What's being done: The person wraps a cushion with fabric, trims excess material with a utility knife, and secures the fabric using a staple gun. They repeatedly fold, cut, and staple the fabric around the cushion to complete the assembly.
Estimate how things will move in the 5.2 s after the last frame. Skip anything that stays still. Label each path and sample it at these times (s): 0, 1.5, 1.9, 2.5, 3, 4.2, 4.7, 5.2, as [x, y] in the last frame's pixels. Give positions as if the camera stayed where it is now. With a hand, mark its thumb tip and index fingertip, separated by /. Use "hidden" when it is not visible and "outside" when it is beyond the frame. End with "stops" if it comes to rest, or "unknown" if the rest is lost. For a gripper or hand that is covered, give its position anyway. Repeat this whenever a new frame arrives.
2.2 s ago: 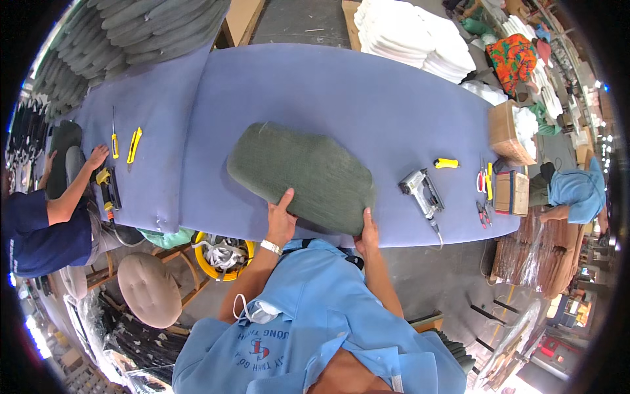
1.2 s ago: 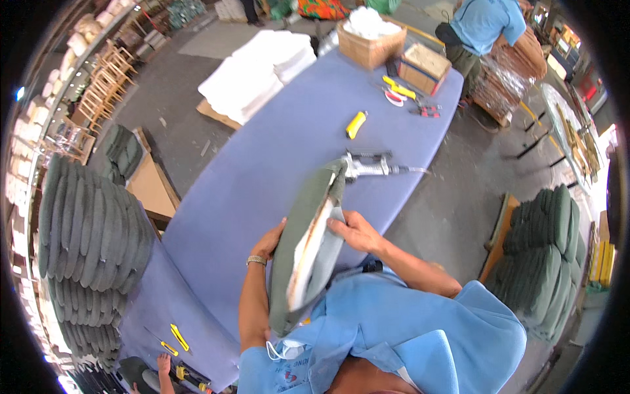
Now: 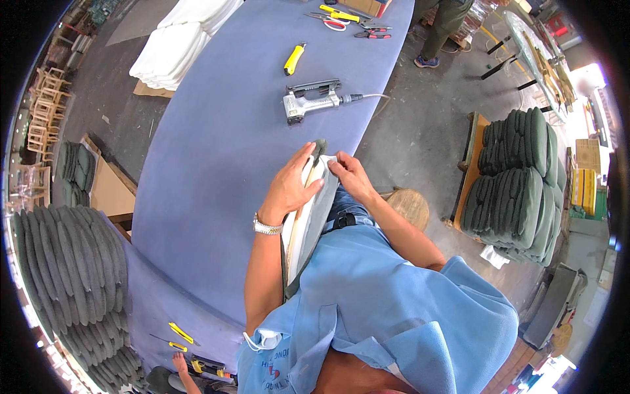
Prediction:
green fabric-covered cushion: [307, 217] [308, 219] [307, 209] [302, 212] [282, 216] [278, 212] [285, 204] [294, 194]
left hand: [320, 181]/[311, 144] [327, 188]/[314, 150] [321, 182]/[310, 143] [317, 179]/[310, 146] [287, 173]/[279, 149] [287, 152]/[277, 135] [292, 159]/[277, 143] [297, 156]/[278, 140]
right hand: [329, 165]/[326, 165] [316, 152]/[325, 186] [314, 150]/[319, 174] [315, 151]/[317, 176] [286, 154]/[284, 169] [294, 150]/[299, 168] [296, 152]/[304, 171] [314, 121]/[314, 120]

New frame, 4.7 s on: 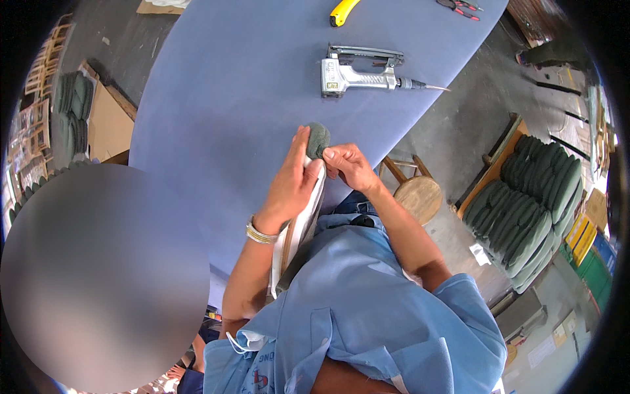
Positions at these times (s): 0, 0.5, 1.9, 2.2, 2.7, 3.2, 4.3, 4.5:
green fabric-covered cushion: [302, 217] [315, 207] [286, 195] [281, 193] [296, 206] [284, 200] [289, 223] [291, 219]
silver pneumatic staple gun: [360, 72] [360, 72] [368, 170] [366, 169] [359, 178] [360, 175] [373, 80] [372, 63]
left hand: [320, 162]/[303, 129] [326, 157]/[305, 128] [331, 164]/[317, 127] [325, 168]/[315, 122] [321, 165]/[308, 128] [325, 167]/[312, 130] [322, 139]/[306, 119] [330, 138]/[302, 121]
right hand: [327, 149]/[331, 172] [358, 107]/[357, 101] [361, 187]/[357, 151] [357, 182]/[347, 148] [355, 193]/[346, 154] [355, 191]/[342, 154] [355, 74]/[338, 55] [338, 97]/[319, 83]

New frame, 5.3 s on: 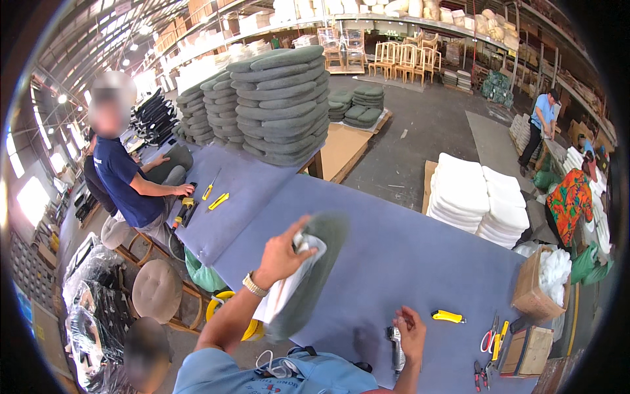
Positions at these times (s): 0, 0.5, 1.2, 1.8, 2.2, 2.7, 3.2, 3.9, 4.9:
green fabric-covered cushion: [303, 278] [352, 293] [350, 296] [351, 291] [351, 293] [360, 291] [356, 294] [370, 312] [364, 310]
left hand: [315, 254]/[305, 220] [318, 288]/[296, 274] [307, 336]/[301, 321] outside/[276, 384] [325, 382]/[363, 356] outside [312, 303]/[313, 284] [332, 342]/[328, 340] [327, 347]/[323, 342]
right hand: [398, 320]/[402, 309] [381, 306]/[388, 291] [357, 284]/[356, 277] [356, 284]/[352, 278] [355, 286]/[352, 280] [354, 285]/[351, 279] [359, 288]/[356, 281] [398, 289]/[397, 282] [449, 305]/[447, 302]

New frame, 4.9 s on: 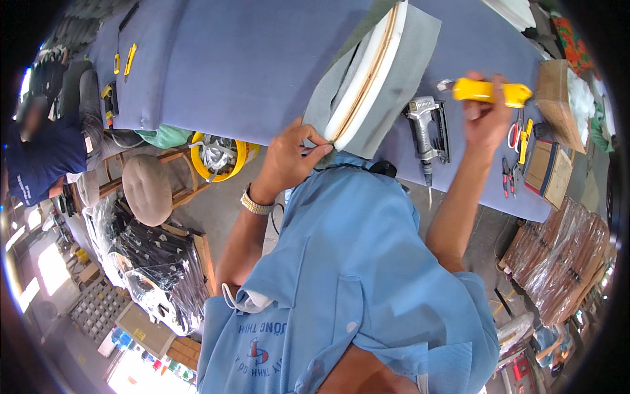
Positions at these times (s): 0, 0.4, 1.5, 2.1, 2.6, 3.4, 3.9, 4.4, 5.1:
yellow utility knife: [490, 93] [389, 125] [379, 122] [387, 118] [401, 115] [388, 129] [384, 130] [383, 130] [389, 125]
right hand: [494, 82]/[490, 76] [371, 129]/[372, 114] [349, 137]/[361, 121] [355, 134]/[366, 117] [368, 123]/[380, 110] [362, 140]/[369, 124] [355, 143]/[365, 127] [353, 144]/[363, 129] [362, 134]/[367, 121]

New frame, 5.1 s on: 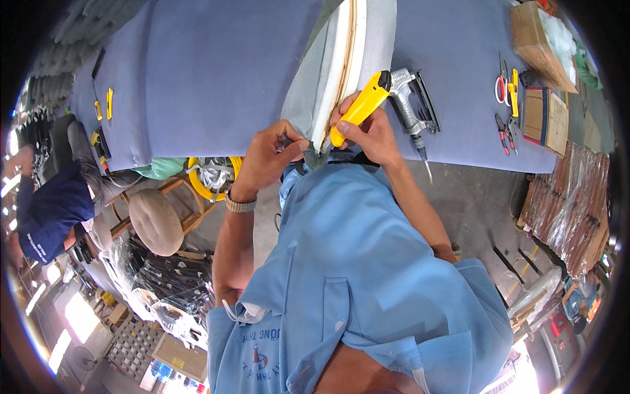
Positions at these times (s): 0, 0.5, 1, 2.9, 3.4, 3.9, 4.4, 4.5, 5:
green fabric-covered cushion: [337, 69] [338, 66] [331, 71] [329, 70] [342, 77] [338, 101] [250, 119] [247, 108] [166, 134]
yellow utility knife: [360, 108] [365, 113] [374, 113] [364, 121] [455, 79] [447, 68] stops
left hand: [307, 144]/[301, 144] [310, 137]/[304, 137] [303, 137]/[298, 140] [304, 165]/[301, 163] [286, 151]/[288, 153] [221, 189]/[227, 188] [314, 145]/[273, 122] [305, 125]/[269, 102] [244, 92]/[213, 41]
right hand: [336, 125]/[339, 110] [336, 130]/[344, 113] [366, 113]/[359, 101] [364, 123]/[359, 105] [452, 75]/[445, 72] [422, 73]/[421, 63] [368, 44]/[395, 20] [356, 35]/[382, 10] [365, 23]/[368, 1]

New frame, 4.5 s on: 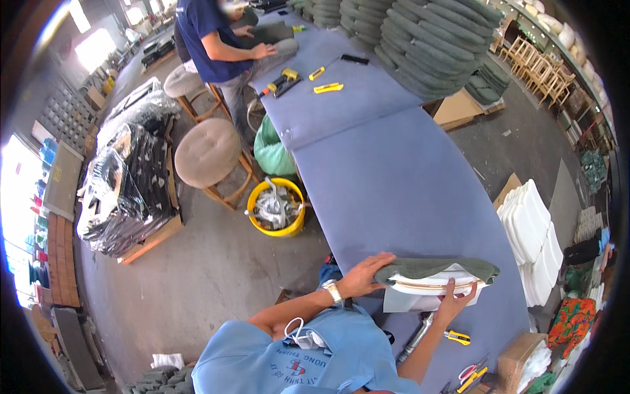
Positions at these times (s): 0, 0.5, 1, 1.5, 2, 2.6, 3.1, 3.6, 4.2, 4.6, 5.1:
green fabric-covered cushion: [435, 278] [474, 287] [450, 279] [434, 274] [437, 264] [438, 255] [437, 267] [441, 277] [437, 283] [403, 240] [346, 201]
left hand: [384, 287]/[392, 256] [440, 271]/[461, 242] [422, 271]/[445, 242] [409, 258]/[437, 234] [416, 248]/[435, 225] [424, 235]/[436, 211] [414, 261]/[431, 234] [418, 275]/[439, 251] [396, 288]/[413, 264] [361, 276]/[370, 251] [343, 261]/[346, 237]
right hand: [453, 280]/[475, 282] [470, 286]/[481, 278] [453, 264]/[461, 243] [442, 254]/[447, 241] [447, 240]/[450, 232] [458, 236]/[465, 229] [436, 259]/[442, 250] [437, 264]/[437, 264] [416, 270]/[411, 280] [374, 255]/[372, 265] [347, 239]/[349, 249]

